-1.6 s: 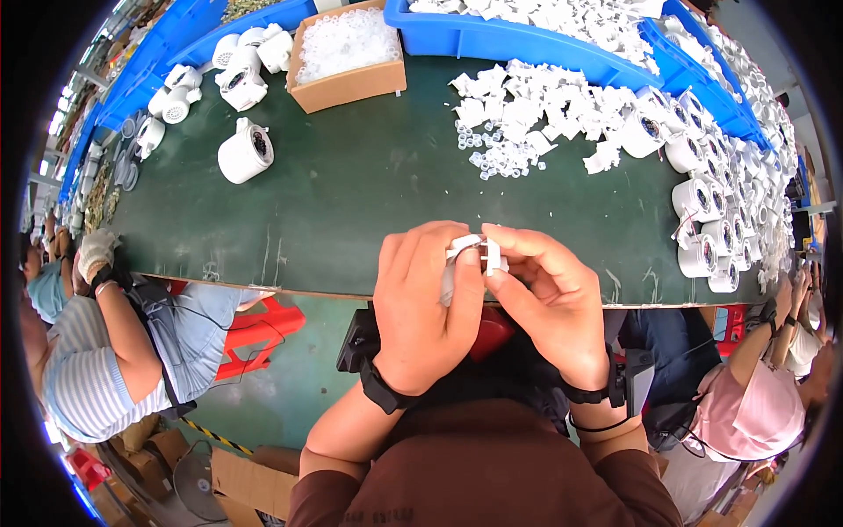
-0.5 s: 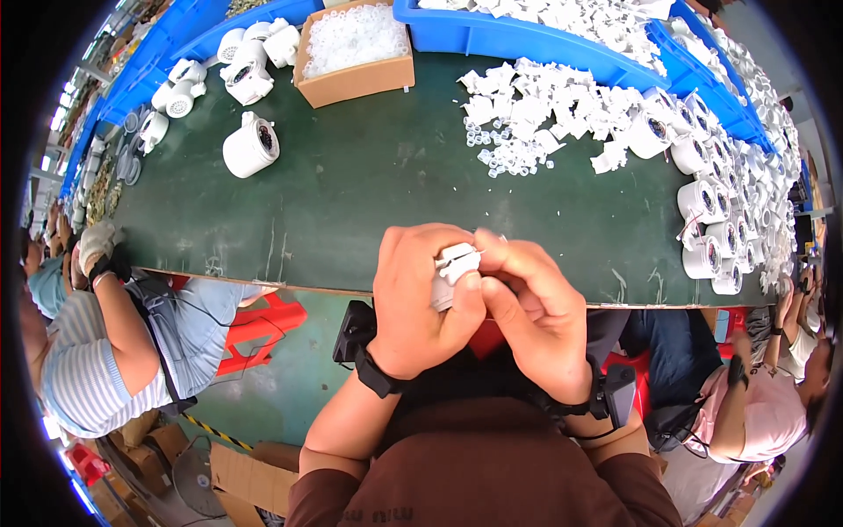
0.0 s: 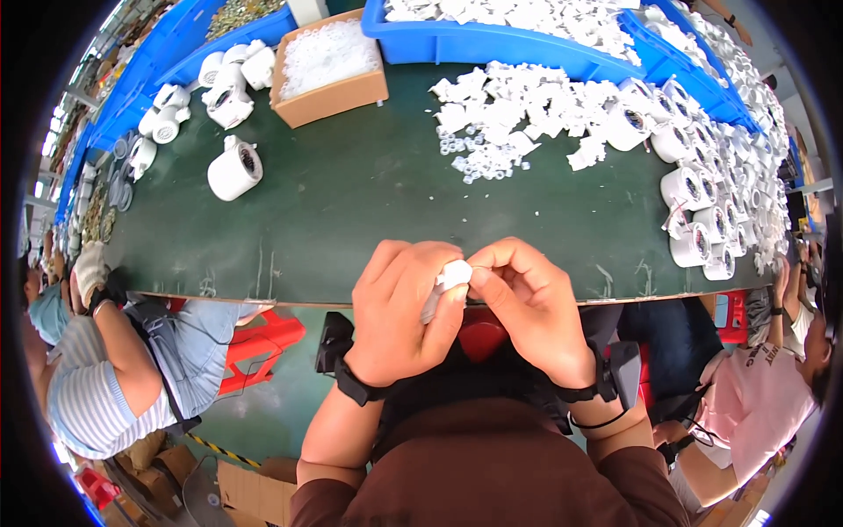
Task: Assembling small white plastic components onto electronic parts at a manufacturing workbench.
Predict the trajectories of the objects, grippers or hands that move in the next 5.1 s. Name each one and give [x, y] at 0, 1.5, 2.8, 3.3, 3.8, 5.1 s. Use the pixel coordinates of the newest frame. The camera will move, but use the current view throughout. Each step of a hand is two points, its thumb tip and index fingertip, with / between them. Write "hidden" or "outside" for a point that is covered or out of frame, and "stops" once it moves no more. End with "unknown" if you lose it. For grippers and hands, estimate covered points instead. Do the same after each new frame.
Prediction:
white cylindrical motor housing: [440, 292] [471, 284] [263, 181] stops
white cylindrical motor housing: [626, 126] [626, 126] [637, 117] [571, 231] [485, 286] [472, 280]
small white plastic cover: [456, 273] [479, 271] [272, 147] stops
left hand: [456, 287]/[457, 258] [475, 276]/[471, 252] [415, 224]/[395, 181] [484, 261]/[482, 214] [494, 291]/[494, 240] [477, 259]/[478, 253]
right hand: [478, 277]/[472, 270] [484, 262]/[480, 248] [628, 115]/[648, 100] [563, 266]/[600, 209] [519, 249]/[503, 223] [586, 160]/[595, 142]

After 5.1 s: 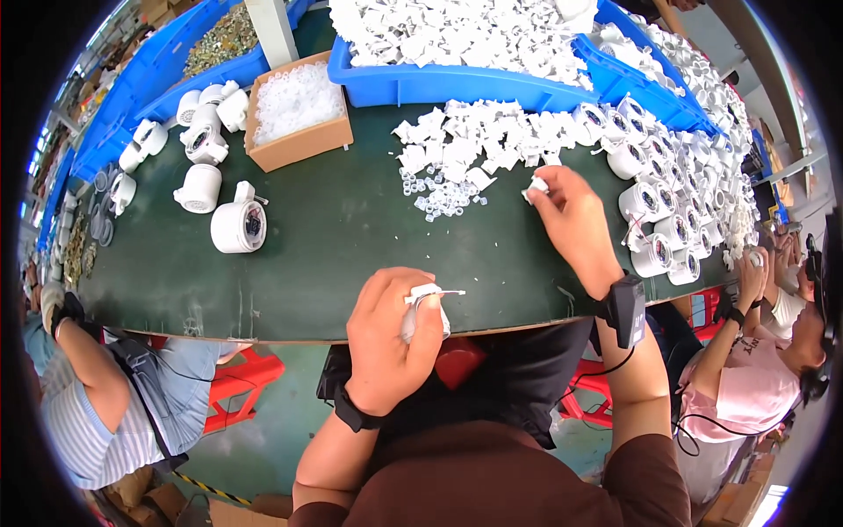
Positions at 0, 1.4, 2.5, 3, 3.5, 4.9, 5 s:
white cylindrical motor housing: [424, 316] [368, 318] [392, 316] [390, 320] [394, 319] [401, 326] [400, 327]
small white plastic cover: [536, 188] [437, 305] [432, 306] [425, 310] stops
left hand: [429, 297]/[431, 291] [389, 301]/[387, 287] [409, 321]/[404, 282] [414, 325]/[407, 286] [422, 326]/[408, 285] [416, 328]/[411, 301] [416, 328]/[411, 301]
right hand: [536, 192]/[545, 174] [428, 331]/[414, 282] [415, 334]/[412, 283] [416, 334]/[412, 288] [420, 334]/[416, 285] [421, 340]/[420, 296] [421, 340]/[419, 295]

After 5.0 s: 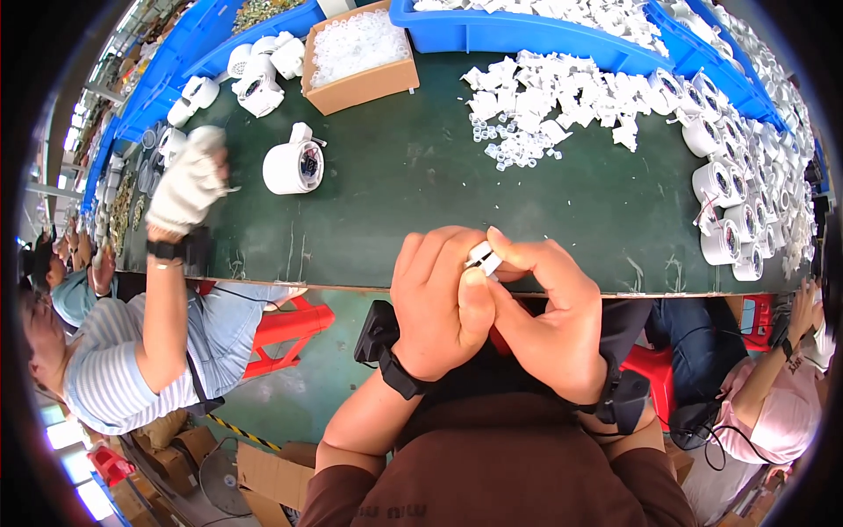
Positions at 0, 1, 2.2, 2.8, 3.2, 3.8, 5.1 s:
white cylindrical motor housing: [473, 263] [478, 250] [462, 287] [460, 296] [460, 295] [470, 296] [479, 276]
small white plastic cover: [490, 263] [494, 249] [459, 236] [463, 241] [471, 236] [477, 239] [501, 247]
left hand: [486, 271]/[482, 242] [487, 259]/[484, 231] [449, 249]/[466, 230] [449, 239]/[463, 238] [446, 224]/[463, 234] [450, 227]/[475, 233] [499, 267]/[487, 235]
right hand: [488, 287]/[492, 236] [489, 276]/[493, 222] [487, 260]/[482, 235] [498, 249]/[494, 239] [493, 235]/[488, 229] [503, 231]/[494, 224] [520, 238]/[506, 235]

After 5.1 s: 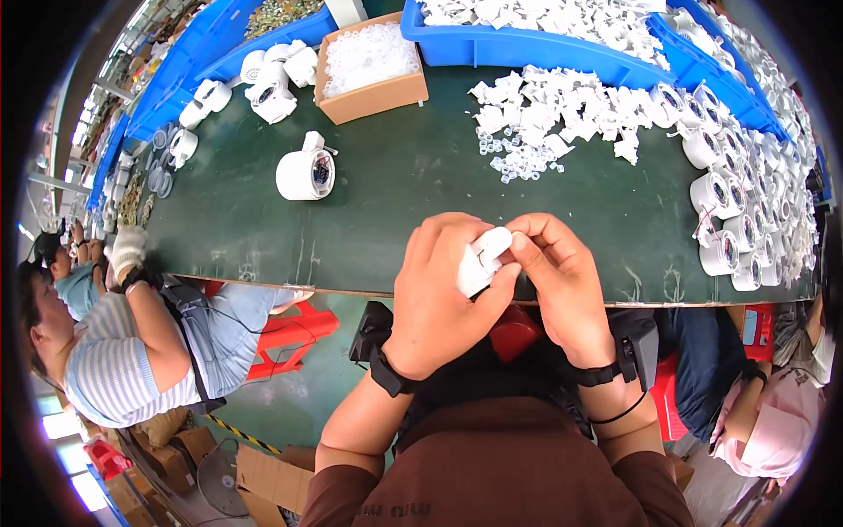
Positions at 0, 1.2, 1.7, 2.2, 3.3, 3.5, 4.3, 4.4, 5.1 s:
white cylindrical motor housing: [476, 270] [478, 270] [478, 252] [468, 258] [462, 265] [458, 264] [451, 263] [452, 262] [458, 257]
small white plastic cover: [495, 244] [489, 240] [507, 235] [552, 214] [547, 210] stops
left hand: [494, 263]/[483, 233] [508, 262]/[477, 230] [502, 247]/[474, 223] [492, 267]/[476, 227] [484, 270]/[473, 239] [474, 264]/[467, 237] [469, 255]/[464, 239] [472, 252]/[466, 238] [474, 242]/[472, 232]
right hand: [514, 237]/[502, 234] [488, 265]/[494, 218] [499, 253]/[505, 218] [557, 229]/[555, 190] [524, 256]/[520, 247] [509, 254]/[507, 245] [487, 248]/[482, 242] [488, 248]/[484, 242] [557, 224]/[549, 197]

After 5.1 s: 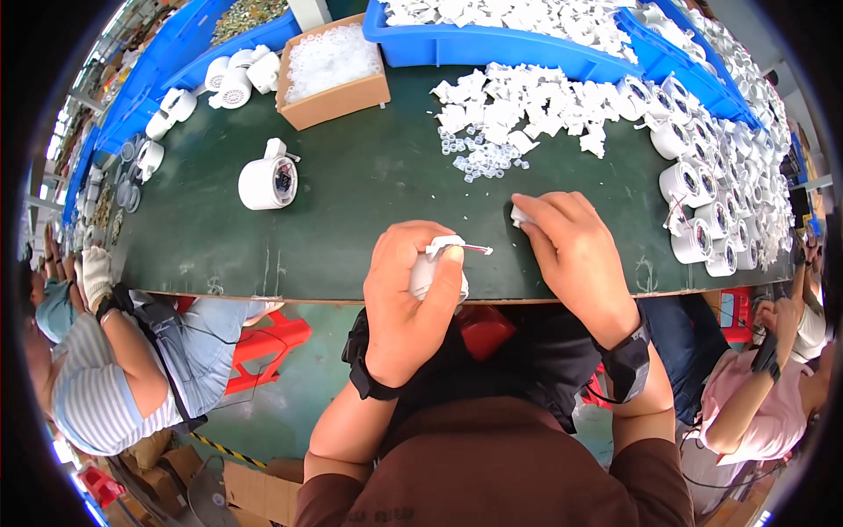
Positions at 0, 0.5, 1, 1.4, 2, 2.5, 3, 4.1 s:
white cylindrical motor housing: [432, 273] [424, 279] [420, 265] [422, 265] [438, 268] [445, 272] [446, 271] [228, 149]
small white plastic cover: [522, 215] [462, 259] [447, 259] [440, 254] [454, 249] [459, 255] [456, 256] [247, 141]
left hand: [449, 255]/[446, 245] [441, 261]/[434, 241] [426, 275]/[434, 234] [435, 279]/[441, 240] [447, 263]/[446, 239] [457, 268]/[454, 248] [459, 267]/[455, 245] [258, 145]/[233, 129]
right hand: [534, 229]/[524, 201] [469, 282]/[461, 239] [448, 286]/[446, 247] [446, 281]/[450, 244] [513, 215]/[508, 209] [522, 195]/[519, 190] [472, 253]/[467, 244] [555, 267]/[549, 262]

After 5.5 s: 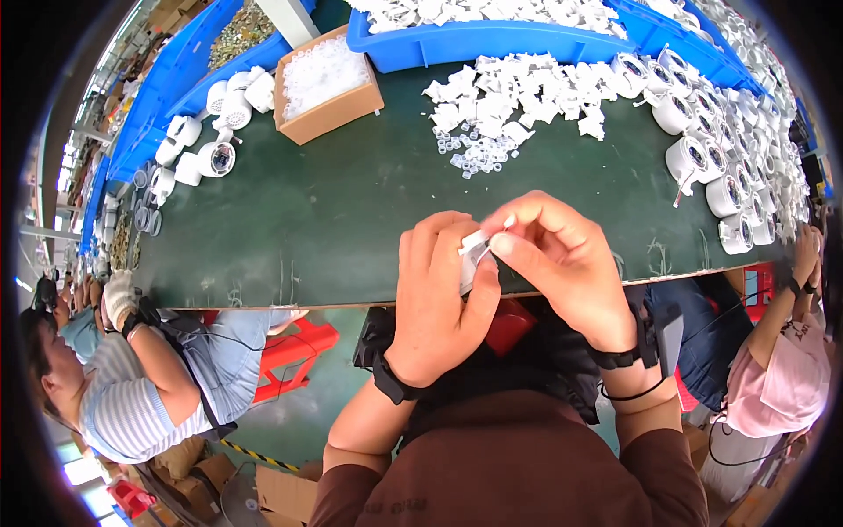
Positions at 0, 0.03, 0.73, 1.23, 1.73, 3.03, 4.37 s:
white cylindrical motor housing: [470, 263] [471, 264] [490, 281] [471, 283] [492, 306] [480, 269] [455, 305]
small white plastic cover: [591, 128] [591, 128] [591, 128] [594, 130] [509, 241] [473, 267] [432, 258]
left hand: [481, 265]/[479, 231] [480, 265]/[479, 232] [483, 256]/[487, 247] [464, 256]/[471, 256] [470, 267]/[490, 270] [462, 284]/[460, 247] [422, 268]/[436, 256]
right hand: [498, 253]/[488, 228] [495, 252]/[487, 233] [493, 252]/[495, 242] [592, 139]/[587, 118] [524, 251]/[510, 209] [469, 298]/[472, 256] [465, 269]/[456, 256]

